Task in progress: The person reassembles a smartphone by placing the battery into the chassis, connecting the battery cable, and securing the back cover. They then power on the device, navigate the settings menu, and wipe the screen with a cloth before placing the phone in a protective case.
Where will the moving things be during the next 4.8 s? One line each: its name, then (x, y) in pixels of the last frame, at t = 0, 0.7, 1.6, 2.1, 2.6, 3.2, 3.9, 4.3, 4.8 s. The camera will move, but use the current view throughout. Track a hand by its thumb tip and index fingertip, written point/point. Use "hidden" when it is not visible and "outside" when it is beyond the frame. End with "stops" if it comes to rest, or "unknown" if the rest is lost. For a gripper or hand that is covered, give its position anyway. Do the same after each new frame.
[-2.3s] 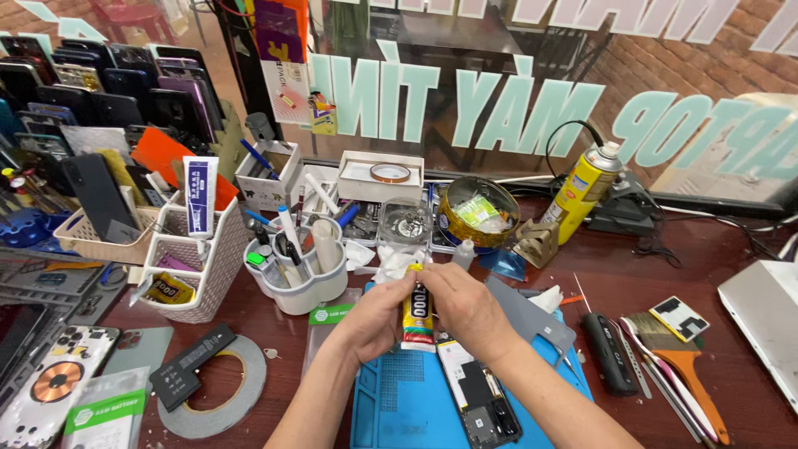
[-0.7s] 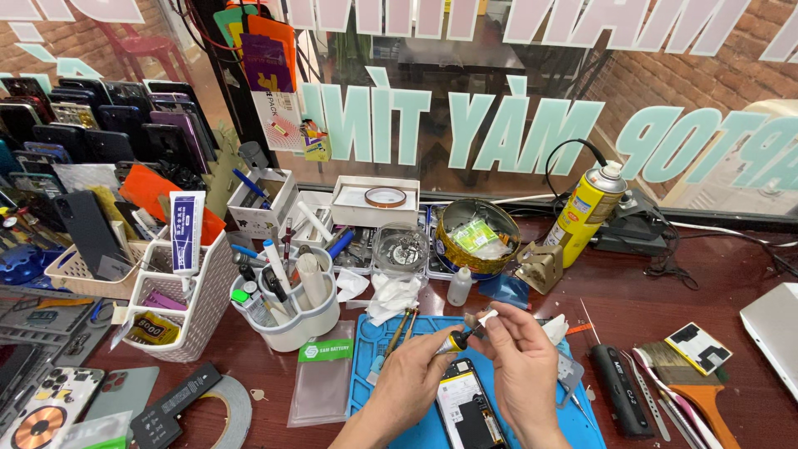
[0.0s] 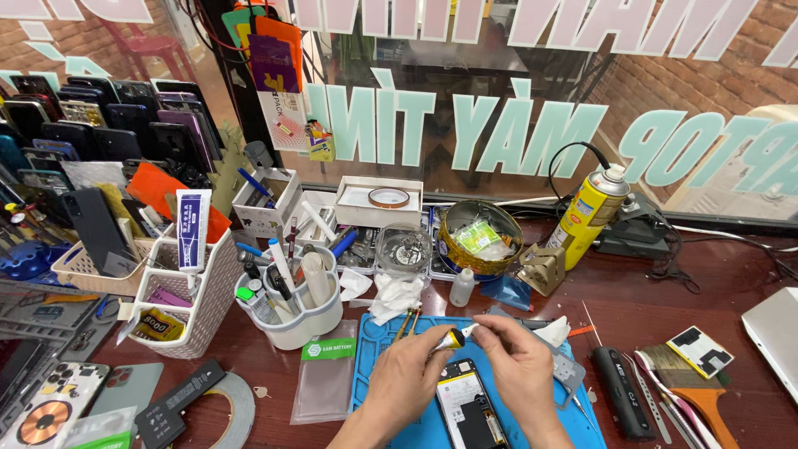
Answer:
yellow T-7000 glue tube: (449, 339) (447, 334) (456, 319) (431, 326) stops
small white glue cap: (470, 331) (468, 335) (475, 314) (471, 312) stops
dark phone back cover with white sticker: (559, 364) (559, 364) (522, 346) (518, 353) (487, 436) (490, 419) (493, 404) (513, 420) (514, 421)
black smartphone: (470, 408) (470, 408) (470, 408) (470, 408) (470, 408) (456, 397) (498, 415) stops
left hand: (448, 355)/(452, 330) (435, 345)/(446, 322) (437, 320)/(444, 311) (481, 325)/(478, 315) (463, 415)/(473, 356) (416, 346)/(417, 315) (467, 427)/(465, 348) (489, 448)/(501, 375) outside/(499, 379)
right hand: (478, 333)/(477, 321) (478, 334)/(474, 335) (545, 376)/(556, 339) (552, 381)/(547, 360) (515, 422)/(505, 402) (444, 446)/(474, 354) (560, 366)/(556, 329) outside/(539, 356) outside/(533, 361)

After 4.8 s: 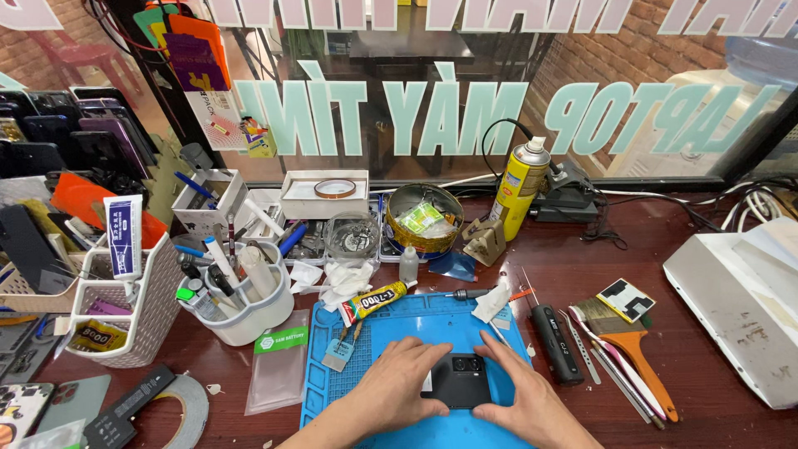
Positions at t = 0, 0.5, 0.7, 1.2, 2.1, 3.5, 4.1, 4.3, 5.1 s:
dark phone back cover with white sticker: (449, 380) (450, 383) (451, 383) (448, 371) (441, 359) (421, 300) (413, 307) (412, 318) (443, 318)
black smartphone: (449, 384) (450, 386) (451, 385) (448, 374) (440, 359) (420, 300) (411, 306) (411, 318) (441, 319)
left hand: (441, 419)/(448, 347) (439, 422)/(448, 352) (439, 422)/(449, 353) (444, 409)/(447, 337) (427, 343)/(431, 333) (417, 342)/(422, 314) (407, 317)/(411, 300) (405, 313)/(410, 299) (433, 336)/(431, 324)
right hand: (478, 417)/(482, 327) (479, 420)/(481, 331) (477, 418)/(480, 331) (487, 370)/(514, 319) (451, 316)/(443, 307) (441, 328)/(430, 321) (434, 340)/(431, 340) (435, 347)/(429, 339) (503, 300)/(505, 291)

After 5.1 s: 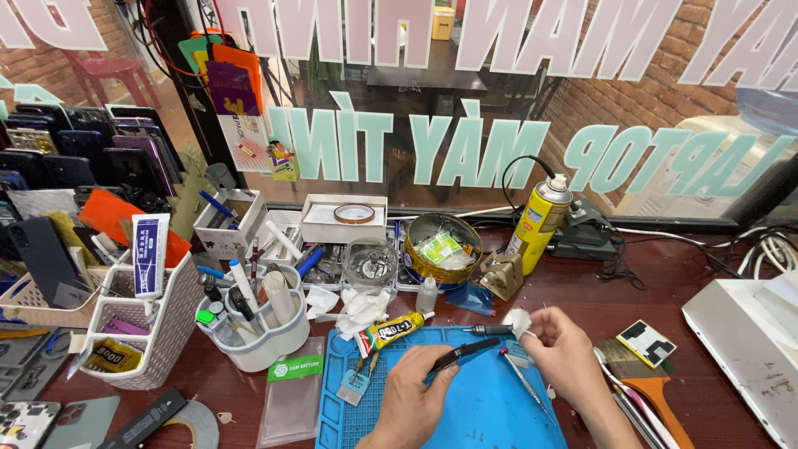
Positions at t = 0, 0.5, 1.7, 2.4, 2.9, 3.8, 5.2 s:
dark phone back cover with white sticker: (464, 352) hidden (442, 384) (443, 384) (516, 285) (503, 266) (500, 248)
black smartphone: (464, 354) (474, 370) (442, 384) (443, 384) (516, 285) (506, 266) (500, 248)
small white wiping cloth: (517, 322) (530, 376) (514, 344) (566, 241) (560, 218) (550, 177) (517, 236)
left hand: (454, 371)/(452, 358) (449, 383)/(463, 362) (442, 362)/(447, 356) (447, 392)/(447, 376) (514, 261)/(516, 261) (503, 241)/(514, 249) (511, 215)/(521, 225)
right hand: (521, 335)/(523, 325) (503, 375)/(499, 365) (517, 355)/(512, 343) (565, 245)/(566, 233) (555, 197)/(553, 186) (558, 201)/(553, 190) (531, 241)/(533, 223)

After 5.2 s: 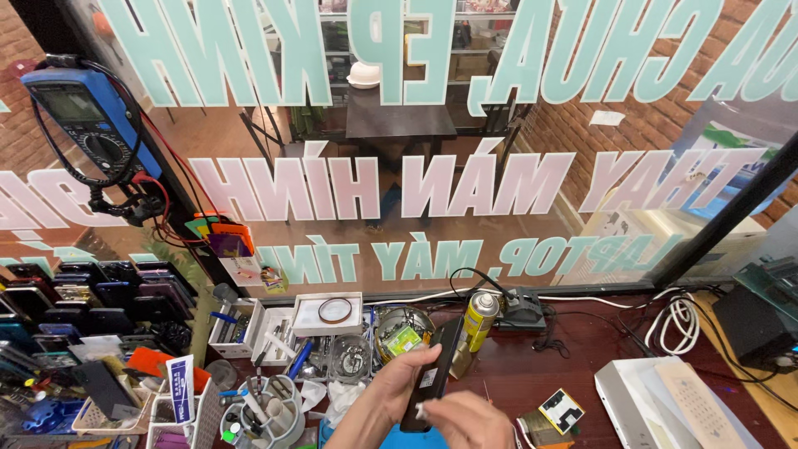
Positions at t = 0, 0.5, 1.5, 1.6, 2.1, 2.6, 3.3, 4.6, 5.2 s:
dark phone back cover with white sticker: (431, 374) (431, 393) hidden hidden hidden (413, 383) (383, 352) (432, 385) (430, 376)
black smartphone: (431, 374) (431, 393) (418, 395) (409, 388) (418, 374) (413, 383) (383, 352) (432, 385) (430, 376)
small white wiping cloth: (421, 409) (457, 342) (428, 339) (455, 341) (458, 343) (422, 339) (434, 378) (450, 355) (453, 344)
left hand: (438, 349)/(448, 351) (437, 365)/(442, 353) (429, 385)/(429, 355) (417, 378)/(417, 353) (419, 388)/(414, 369) (404, 359)/(401, 337) (368, 334)/(367, 322) (419, 401)/(431, 368) (422, 392)/(428, 361)
right hand: (436, 400)/(437, 388) (470, 356)/(466, 346) (444, 347)/(443, 336) (460, 345)/(458, 334) (468, 352)/(468, 338) (437, 352)/(439, 339) (444, 381)/(440, 376) (455, 373)/(450, 360) (461, 359)/(459, 347)

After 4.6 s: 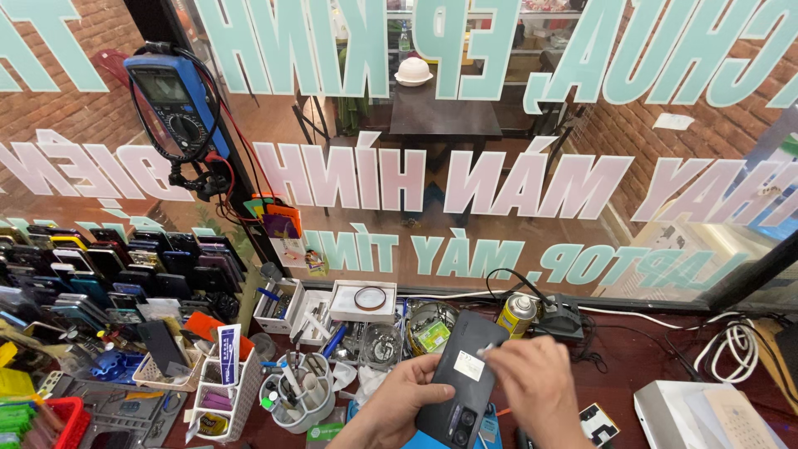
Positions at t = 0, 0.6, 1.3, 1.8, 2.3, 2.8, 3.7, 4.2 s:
black smartphone: (464, 380) (463, 372) (434, 387) (440, 386) (449, 366) (438, 367) (450, 379) (435, 367)
small white wiping cloth: (485, 353) (488, 343) (495, 339) (515, 301) (515, 305) (485, 291) (464, 319) (449, 322)
left hand: (451, 394)/(464, 364) (455, 385)/(462, 357) (438, 372)/(444, 359) (437, 362)/(442, 353) (449, 351)/(453, 342) (444, 354)/(447, 340) (445, 354)/(448, 337) (418, 330)/(429, 320)
right hand: (489, 371)/(485, 358) (496, 359)/(494, 347) (501, 341)/(498, 331) (526, 305)/(522, 300) (528, 312)/(518, 301) (495, 296)/(490, 285) (471, 326)/(468, 315) (456, 340)/(461, 330)

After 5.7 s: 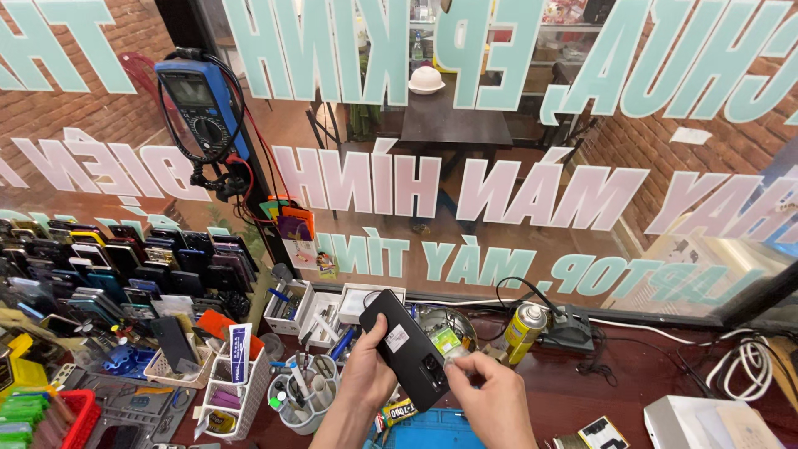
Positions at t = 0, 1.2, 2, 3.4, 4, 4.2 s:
dark phone back cover with white sticker: (405, 350) (459, 401) (448, 405) (446, 397) stops
black smartphone: (405, 350) (459, 401) (448, 405) (446, 397) stops
small white wiping cloth: (450, 363) (467, 334) (450, 371) (459, 362) (486, 339) (464, 366)
left hand: (380, 316)/(391, 312) (463, 400)/(472, 383) (456, 400)/(468, 381) (457, 405)/(466, 373) stops
right hand: (447, 369)/(452, 366) (475, 346)/(470, 338) (469, 377)/(460, 360) (468, 374)/(463, 356) (495, 349)/(496, 333) (465, 378)/(466, 363)

